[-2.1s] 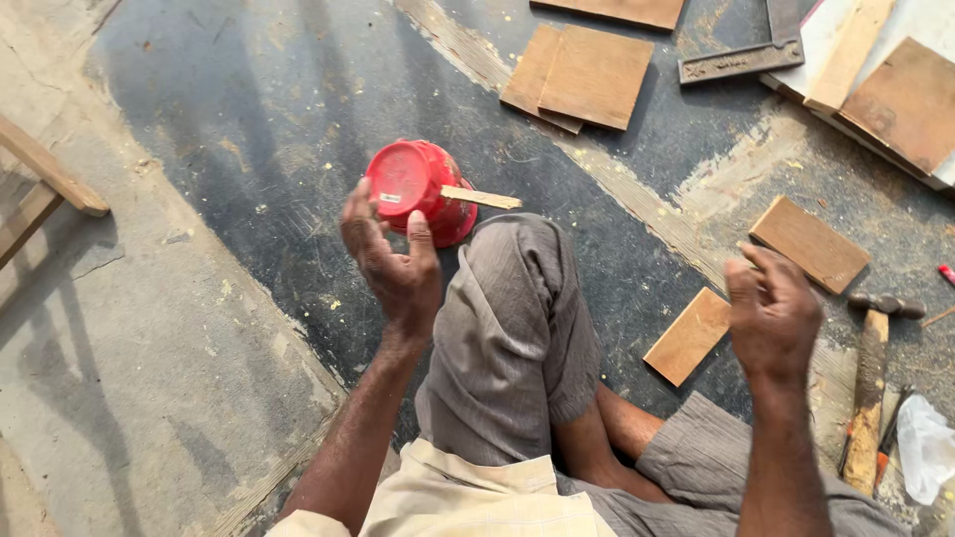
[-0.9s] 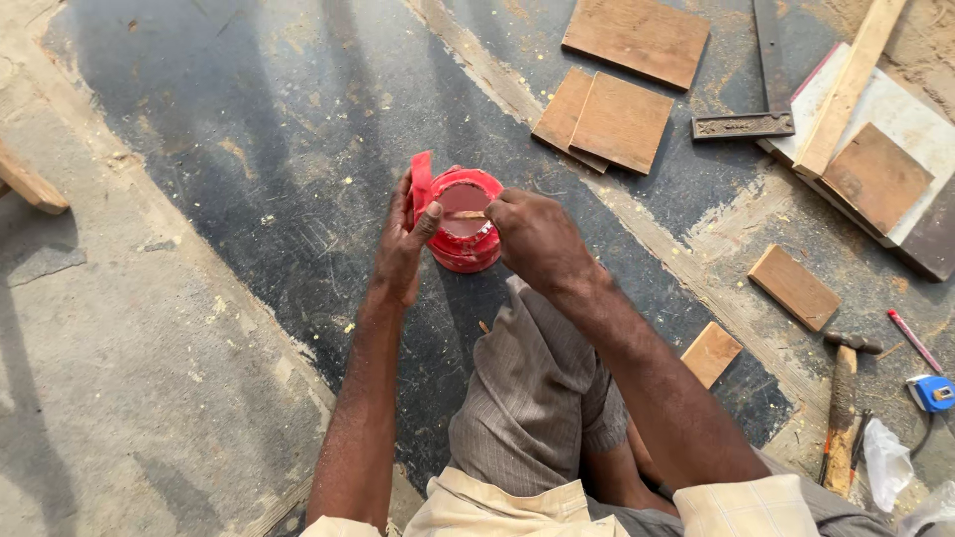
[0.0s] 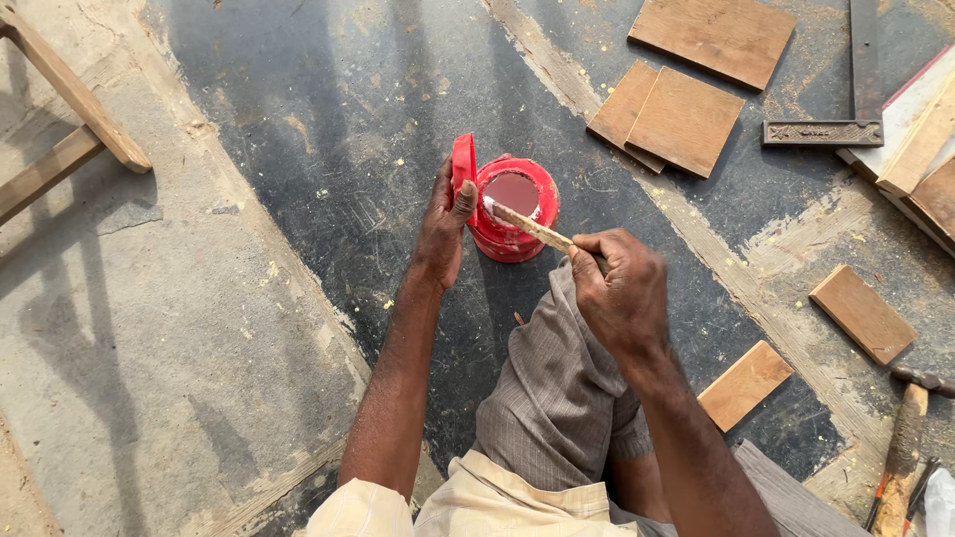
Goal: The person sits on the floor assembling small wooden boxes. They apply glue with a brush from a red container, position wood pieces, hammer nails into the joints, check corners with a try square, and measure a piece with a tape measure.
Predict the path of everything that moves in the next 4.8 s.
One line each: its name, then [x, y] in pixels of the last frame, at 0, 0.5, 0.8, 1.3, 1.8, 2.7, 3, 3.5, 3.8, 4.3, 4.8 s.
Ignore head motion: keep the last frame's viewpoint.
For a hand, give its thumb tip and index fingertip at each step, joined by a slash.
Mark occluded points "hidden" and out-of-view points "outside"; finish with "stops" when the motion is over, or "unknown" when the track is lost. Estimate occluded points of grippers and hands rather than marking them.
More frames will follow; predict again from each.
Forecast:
red plastic lid: [464, 167] [465, 167] [468, 167] [481, 170] [508, 204] [492, 206] stops
flat wooden glue stick: [537, 230] [557, 225] [604, 206] [605, 218] [775, 306] [824, 426] [784, 410] [852, 441] [840, 434] [901, 483] [771, 421]
small rectangular wood piece: [743, 385] [743, 385] [743, 385] [743, 385] [743, 385] [758, 354] [741, 346] [726, 335] [726, 329] [721, 332] [730, 343]
left hand: [464, 189]/[450, 156] [465, 189]/[453, 155] [471, 191]/[456, 154] [496, 196]/[469, 155] [539, 233]/[502, 167] [747, 352]/[755, 331] [732, 331]/[743, 322] [712, 320]/[712, 318] [713, 321]/[709, 316] [707, 319]/[708, 321] [723, 321]/[731, 341]
right hand: [574, 246]/[572, 241] [611, 251]/[607, 248] [664, 227]/[661, 225] [679, 242]/[675, 237] [836, 383]/[823, 362] [837, 504]/[835, 474] [813, 490]/[828, 472] [854, 491]/[834, 463] [833, 478]/[810, 452] [874, 516]/[862, 493] [809, 481]/[825, 466]

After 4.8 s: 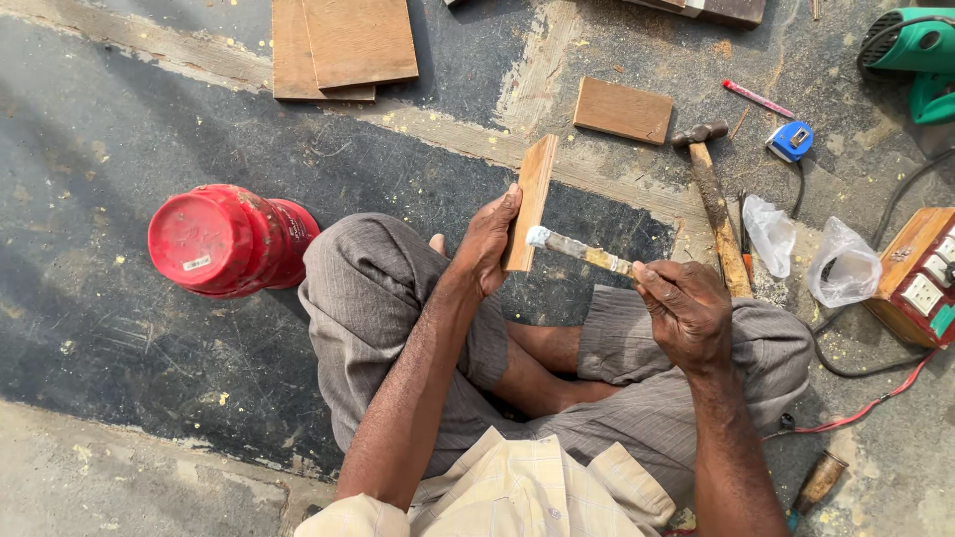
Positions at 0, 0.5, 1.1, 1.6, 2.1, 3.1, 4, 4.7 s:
flat wooden glue stick: [588, 254] [616, 202] [628, 206] [602, 266] [596, 256] [625, 215] [586, 262] [570, 287]
small rectangular wood piece: [530, 203] [544, 220] [547, 231] [543, 215] [546, 215] [549, 224] [546, 216] [544, 203]
left hand: [511, 188]/[535, 198] [532, 200]/[551, 212] [536, 206]/[556, 222] [526, 196]/[550, 204] [529, 195]/[553, 202] [536, 202]/[554, 217] [532, 197]/[550, 209] [526, 189]/[548, 197]
right hand: [636, 285]/[635, 267] [658, 249]/[663, 224] [663, 254]/[664, 229] [658, 301]/[656, 278] [645, 294]/[642, 268] [664, 261]/[666, 234] [638, 305]/[633, 287] [623, 331]/[619, 307]

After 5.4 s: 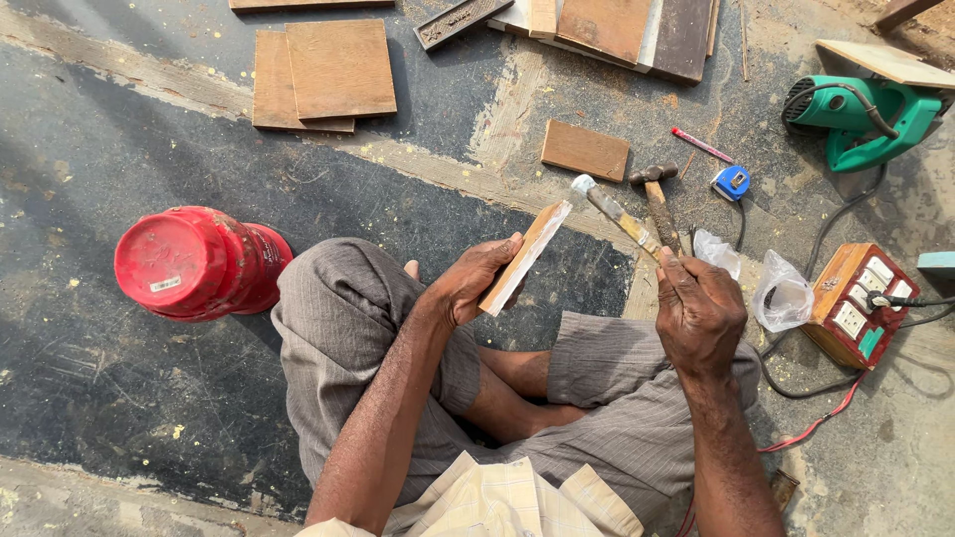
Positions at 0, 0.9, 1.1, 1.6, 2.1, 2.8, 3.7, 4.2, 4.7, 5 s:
flat wooden glue stick: [622, 219] [569, 259] [628, 184] [172, 202] [187, 264] stops
small rectangular wood piece: [525, 257] [524, 247] [526, 251] [520, 201] [513, 211] [527, 230] [543, 293] [579, 223] [564, 198] [577, 198]
left hand: [514, 232]/[523, 261] [513, 226]/[528, 254] [512, 231]/[528, 256] [494, 187]/[516, 204] [504, 194]/[533, 205] [511, 210]/[532, 227] [547, 273]/[554, 300] [535, 180]/[554, 127] [533, 178]/[548, 124] [543, 181]/[554, 127]
right hand: [656, 274]/[663, 251] [629, 293]/[629, 276] [665, 237]/[672, 220] [233, 262]/[233, 218] [552, 209]/[549, 171] [565, 258]/[526, 227] [589, 286]/[585, 232] [609, 239]/[615, 223] [594, 205]/[593, 192] [604, 203]/[603, 189]

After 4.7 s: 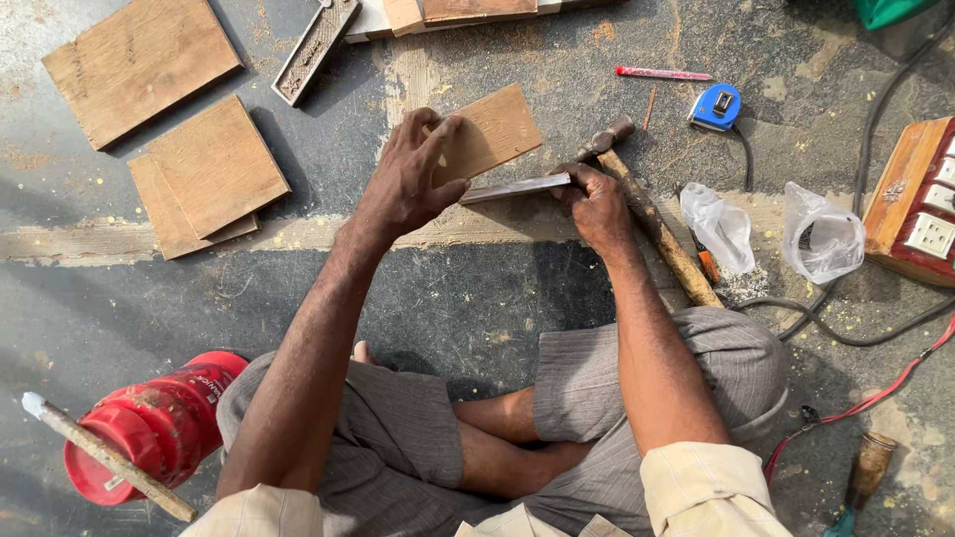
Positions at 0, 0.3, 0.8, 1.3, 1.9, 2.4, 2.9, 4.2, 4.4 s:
small rectangular wood piece: [515, 189] [530, 184] [539, 178] [555, 183] [555, 187] [553, 185] [536, 183] stops
small rectangular wood piece: [486, 134] [494, 134] [500, 124] [544, 144] [545, 152] [544, 152] [533, 149] stops
left hand: [463, 188]/[456, 118] [474, 188]/[462, 122] [480, 182]/[464, 108] [516, 192]/[519, 129] [519, 194]/[525, 138] [523, 192]/[526, 139] [506, 198]/[498, 146] [496, 176]/[499, 156] [494, 175]/[498, 149]
right hand: [552, 186]/[546, 170] [564, 178]/[558, 162] [576, 178]/[572, 156] [585, 196]/[602, 140] [583, 180]/[583, 155] [582, 172]/[581, 153] [582, 165]/[579, 149] stops

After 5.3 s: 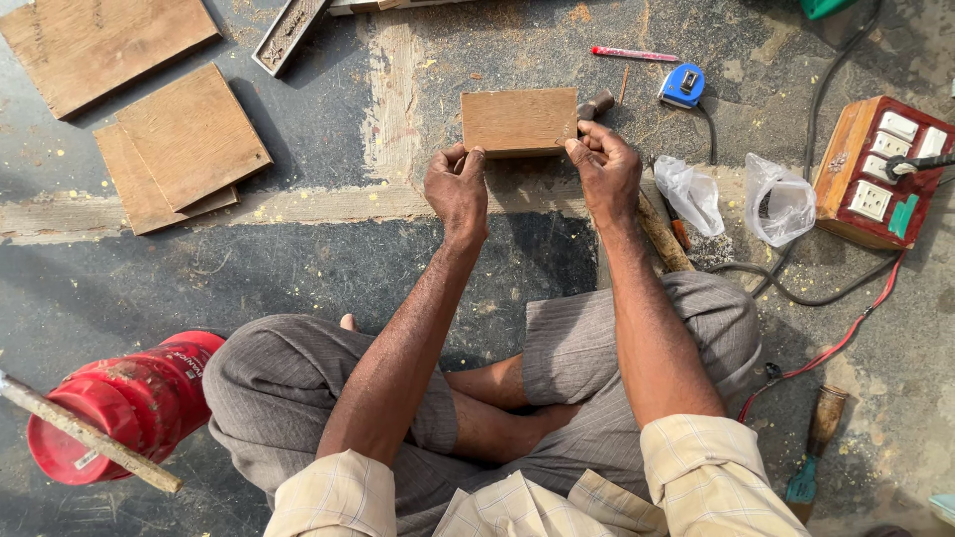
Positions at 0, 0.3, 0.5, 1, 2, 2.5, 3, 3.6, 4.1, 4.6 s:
small rectangular wood piece: [522, 154] [521, 153] [522, 153] [523, 151] [547, 155] stops
wooden-handled hammer: [642, 201] [642, 201] [642, 201] [642, 201] [642, 201] [642, 201] [634, 184] [644, 162] [651, 166] [656, 168]
left hand: [478, 146]/[469, 145] [477, 146]/[468, 144] [477, 145]/[467, 143] [475, 141]/[467, 141] [541, 155]/[530, 139] [532, 158]/[527, 144] stops
right hand: [567, 140]/[578, 118] [566, 138]/[573, 137] [566, 137]/[573, 140] [565, 132]/[570, 141] [563, 137]/[564, 145] [547, 155]/[571, 140] [589, 175]/[620, 141] [614, 171]/[621, 124] [614, 176]/[618, 132] [618, 174]/[626, 130]

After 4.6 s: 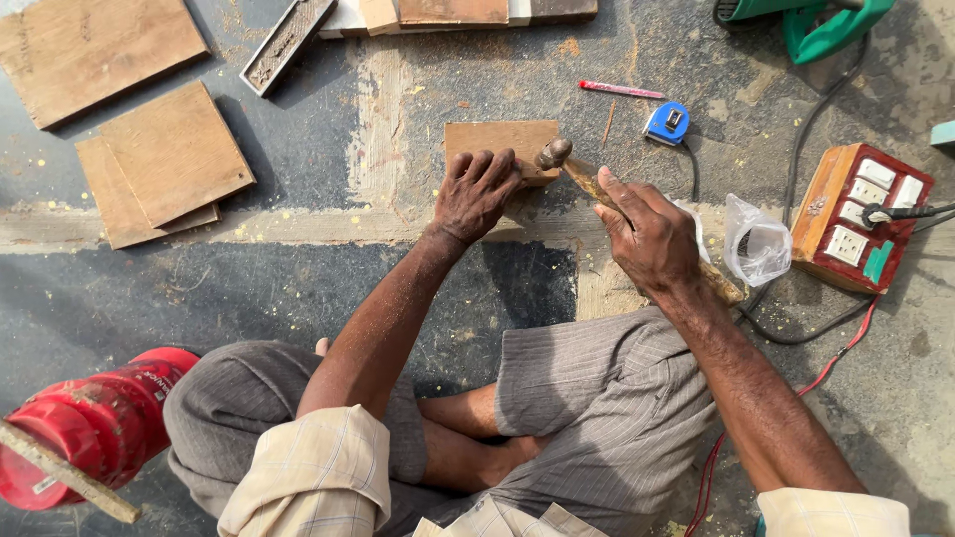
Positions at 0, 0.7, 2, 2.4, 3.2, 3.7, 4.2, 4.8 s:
small rectangular wood piece: [534, 182] [530, 184] [536, 180] [529, 181] [502, 156] [510, 167] [512, 172] [520, 159]
small rectangular wood piece: [501, 148] [502, 147] [502, 147] [503, 146] [482, 124] [494, 134] [497, 141] [501, 129]
wooden-handled hammer: [630, 216] [627, 223] [623, 212] [639, 237] [538, 354] stops
left hand: [511, 188]/[512, 167] [506, 187]/[514, 164] [511, 183]/[517, 161] [508, 182]/[518, 157] [454, 159]/[445, 142] [462, 184]/[458, 167] [468, 193]/[464, 179] [477, 182]/[473, 167]
right hand: [597, 213]/[605, 172] [596, 220]/[599, 180] [598, 212]/[603, 175] [602, 223]/[610, 183] [689, 242]/[695, 225] [709, 253]/[703, 238] [703, 234]/[698, 220] [772, 239]/[769, 233]

